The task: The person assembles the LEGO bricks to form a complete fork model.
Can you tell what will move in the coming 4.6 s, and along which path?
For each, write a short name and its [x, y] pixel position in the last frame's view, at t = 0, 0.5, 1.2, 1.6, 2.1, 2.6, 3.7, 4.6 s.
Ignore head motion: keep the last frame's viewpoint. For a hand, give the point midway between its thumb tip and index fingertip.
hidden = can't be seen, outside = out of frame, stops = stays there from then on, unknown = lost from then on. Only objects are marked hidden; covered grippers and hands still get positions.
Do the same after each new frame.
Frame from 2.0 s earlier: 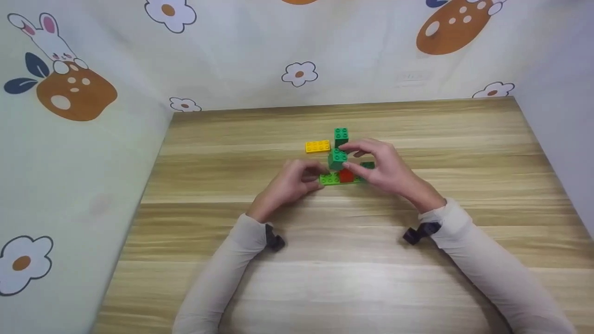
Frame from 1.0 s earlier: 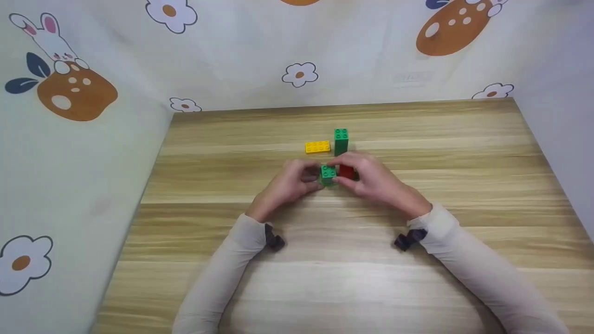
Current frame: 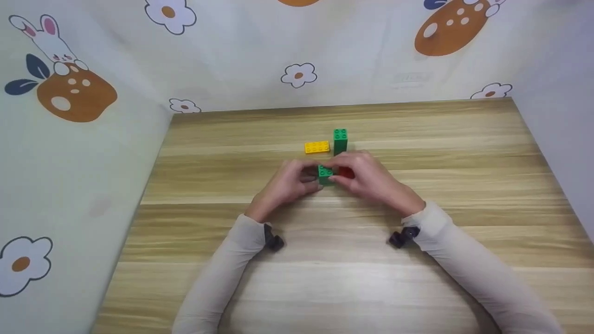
left hand: [321, 180] [320, 182] [323, 183] [323, 183] [323, 183] [321, 184] [306, 156] [307, 151]
right hand: [322, 176] [322, 176] [322, 177] [322, 178] [329, 174] [356, 179] stops

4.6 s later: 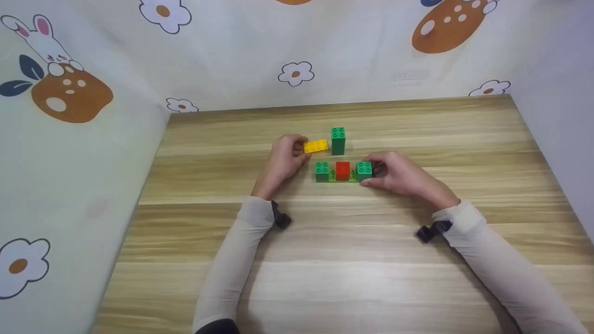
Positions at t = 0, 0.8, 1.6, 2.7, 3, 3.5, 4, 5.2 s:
small green square brick: [322, 172] [322, 171] [327, 156] [318, 162] [318, 165] [317, 167] stops
lime plate assembly with red and green bricks: [343, 173] [342, 172] [349, 160] [341, 165] stops
flat yellow plate: [316, 146] [316, 155] [336, 174] [337, 179] stops
left hand: [305, 150] [306, 160] [323, 179] [314, 170] [313, 174] [312, 177] [314, 181] [316, 180]
right hand: [357, 178] [357, 179] [366, 168] [357, 172] [354, 176] [353, 175] [356, 177] [357, 179]

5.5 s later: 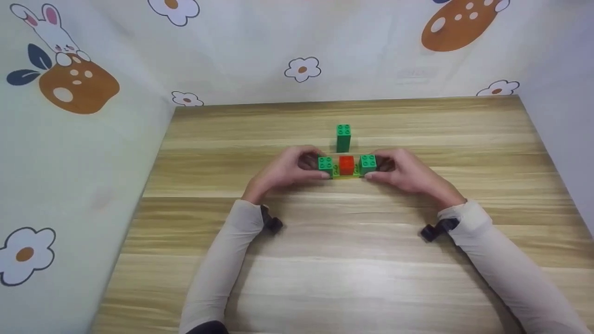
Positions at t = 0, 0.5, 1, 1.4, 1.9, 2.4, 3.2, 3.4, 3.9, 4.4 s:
small green square brick: [326, 166] [326, 166] [326, 166] [326, 166] [326, 163] [335, 140] stops
lime plate assembly with red and green bricks: [346, 167] [346, 167] [346, 167] [346, 167] [347, 163] [359, 142] stops
flat yellow plate: [346, 176] [346, 176] [346, 176] [346, 176] [347, 175] [357, 153] stops
tall green brick column: [343, 138] [343, 138] [343, 138] [342, 138] [338, 138] [342, 147] [353, 159] stops
left hand: [322, 170] [325, 139] [336, 136] [335, 137] [331, 138] [329, 143] [344, 159] [344, 161] [337, 150] [330, 146]
right hand: [362, 176] [361, 176] [362, 177] [363, 178] [365, 169] [377, 149] [378, 141] stops

